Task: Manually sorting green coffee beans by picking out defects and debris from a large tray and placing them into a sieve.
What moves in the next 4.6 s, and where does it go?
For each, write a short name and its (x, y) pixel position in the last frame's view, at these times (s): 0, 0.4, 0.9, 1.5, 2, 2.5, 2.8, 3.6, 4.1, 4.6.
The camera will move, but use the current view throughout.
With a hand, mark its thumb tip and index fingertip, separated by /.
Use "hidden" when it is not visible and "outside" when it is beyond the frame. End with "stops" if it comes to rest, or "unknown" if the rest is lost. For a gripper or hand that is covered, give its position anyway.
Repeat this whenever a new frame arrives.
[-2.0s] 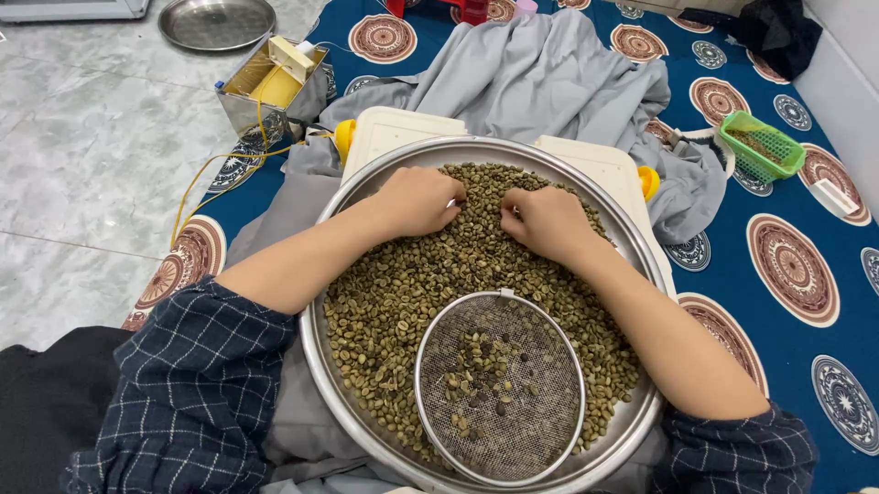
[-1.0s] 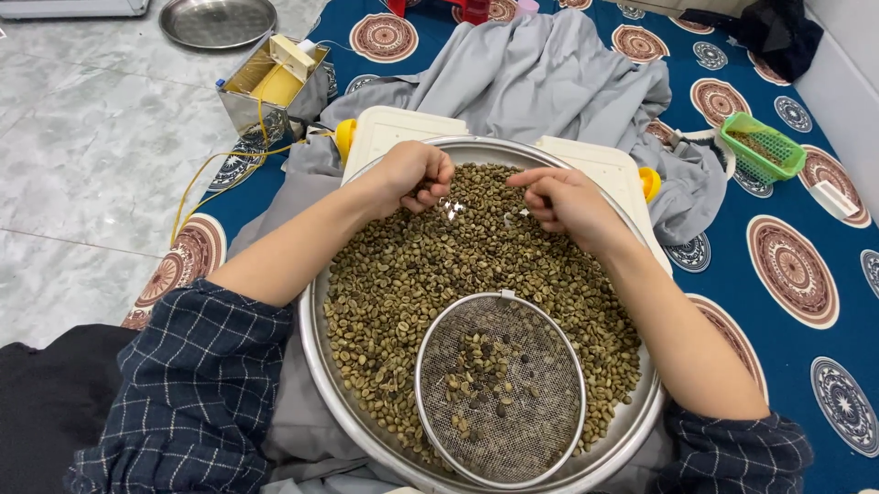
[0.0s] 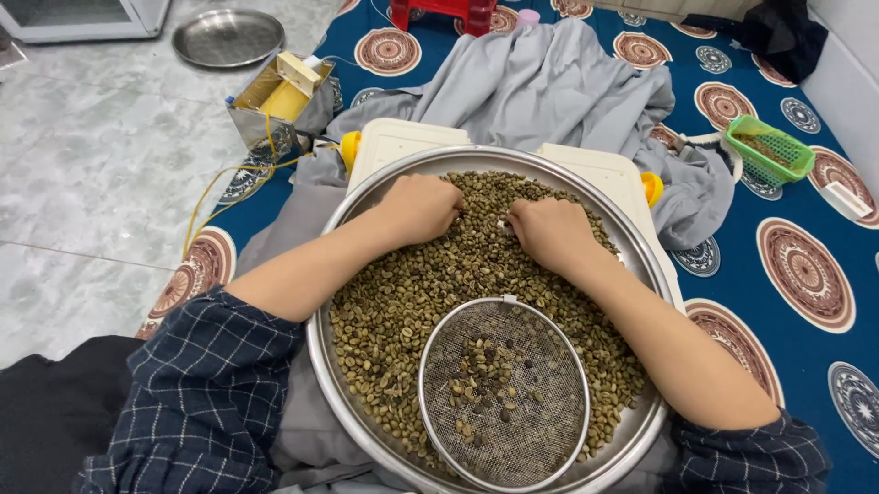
left hand: (451, 210)/(451, 209) (464, 190)/(459, 189) (442, 178)/(445, 182) (453, 215)/(456, 211) (459, 203)/(459, 195) (452, 208)/(446, 195) (447, 208)/(445, 209) (476, 169)/(434, 192) (453, 218)/(446, 218) (452, 218)/(456, 217)
right hand: (518, 217)/(519, 213) (536, 177)/(533, 188) (528, 201)/(511, 188) (502, 223)/(501, 221) (512, 239)/(510, 228) (510, 225)/(517, 224) (536, 182)/(549, 201) (490, 232)/(492, 215) (512, 208)/(520, 205) (500, 226)/(498, 221)

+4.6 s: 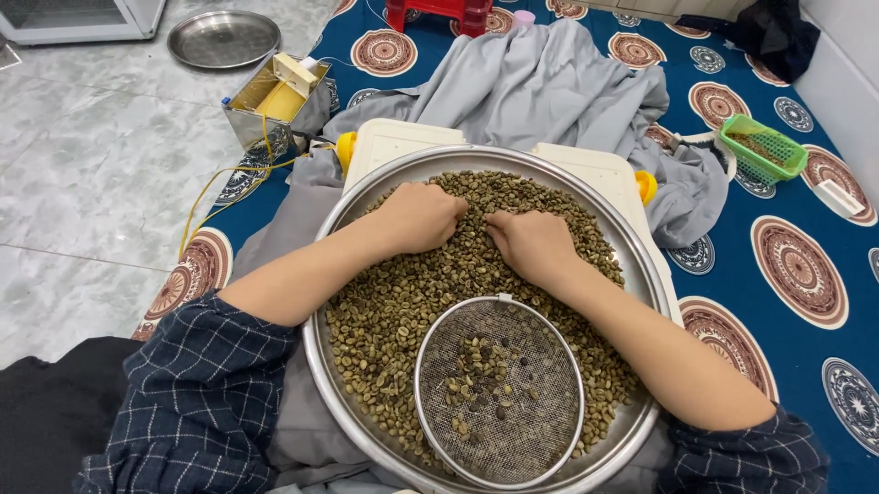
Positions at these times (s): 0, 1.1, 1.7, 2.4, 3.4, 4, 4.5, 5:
left hand: (450, 218)/(454, 217) (457, 227)/(450, 228) (453, 210)/(440, 213) (458, 230)/(462, 226) (469, 216)/(463, 223) (464, 227)/(450, 245) (463, 234)/(458, 236) (469, 219)/(457, 224)
right hand: (497, 225)/(495, 221) (498, 225)/(496, 219) (510, 218)/(508, 216) (492, 233)/(484, 227) (490, 232)/(485, 226) (511, 200)/(526, 231) (491, 242)/(473, 229) (488, 226)/(472, 217)

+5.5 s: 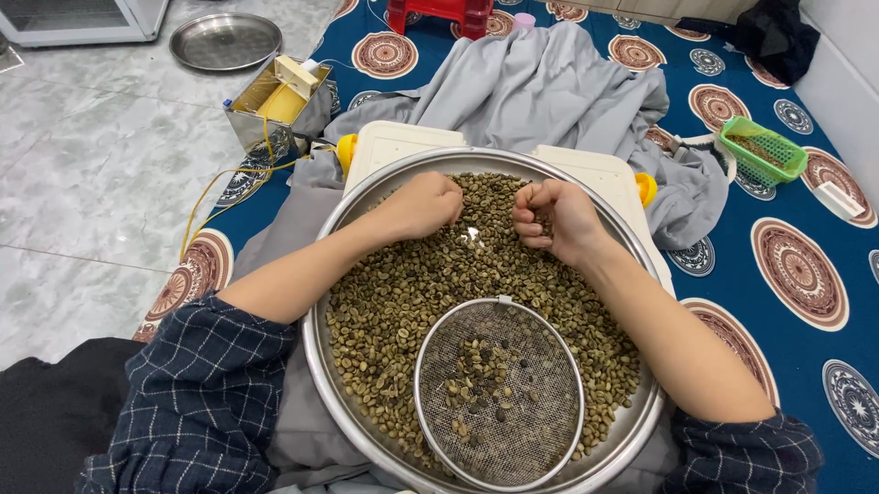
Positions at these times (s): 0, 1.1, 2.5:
left hand: (451, 198)/(451, 226) (461, 170)/(452, 197) (465, 203)/(463, 216)
right hand: (534, 195)/(523, 200) (487, 238)/(479, 226) (507, 281)/(514, 321)

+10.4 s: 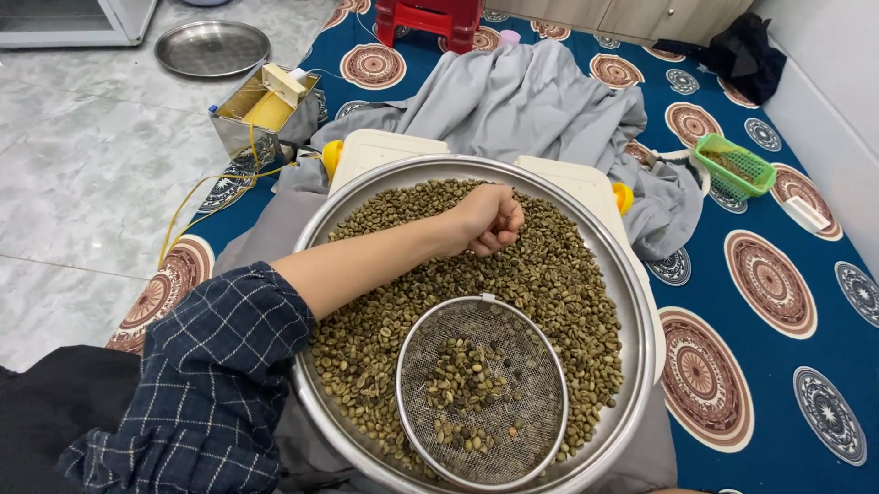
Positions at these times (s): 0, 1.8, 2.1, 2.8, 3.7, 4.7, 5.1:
left hand: (510, 215)/(509, 221) (516, 251)/(511, 250) (507, 230)/(502, 233) (441, 181)/(431, 183) (452, 220)/(451, 218) (481, 236)/(469, 210) (475, 222)/(459, 210)

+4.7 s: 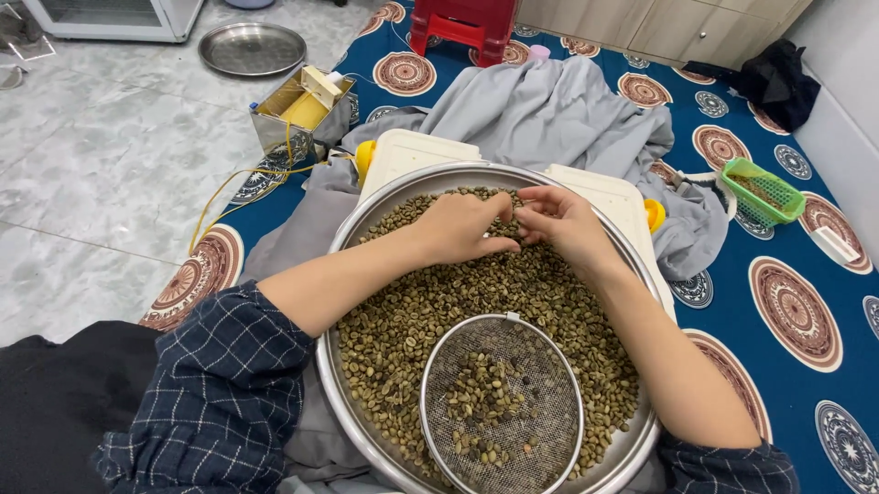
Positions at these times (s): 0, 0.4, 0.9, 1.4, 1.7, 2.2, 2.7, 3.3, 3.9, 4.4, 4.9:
left hand: (512, 243)/(501, 216) (506, 229)/(491, 216) (482, 224)/(474, 228) (481, 225)/(471, 231) (481, 223)/(471, 226) (488, 228)/(470, 234) (488, 227)/(486, 225) (498, 222)/(490, 219) (480, 195)/(475, 199) (488, 198)/(471, 209) (501, 239)/(495, 233)
right hand: (520, 216)/(521, 195) (515, 215)/(512, 200) (515, 235)/(508, 226) (512, 235)/(514, 234) (534, 209)/(529, 217) (527, 234)/(519, 225) (513, 237)/(511, 237) (534, 206)/(527, 210) (532, 222)/(519, 223) (503, 242)/(500, 237) (517, 224)/(514, 225)

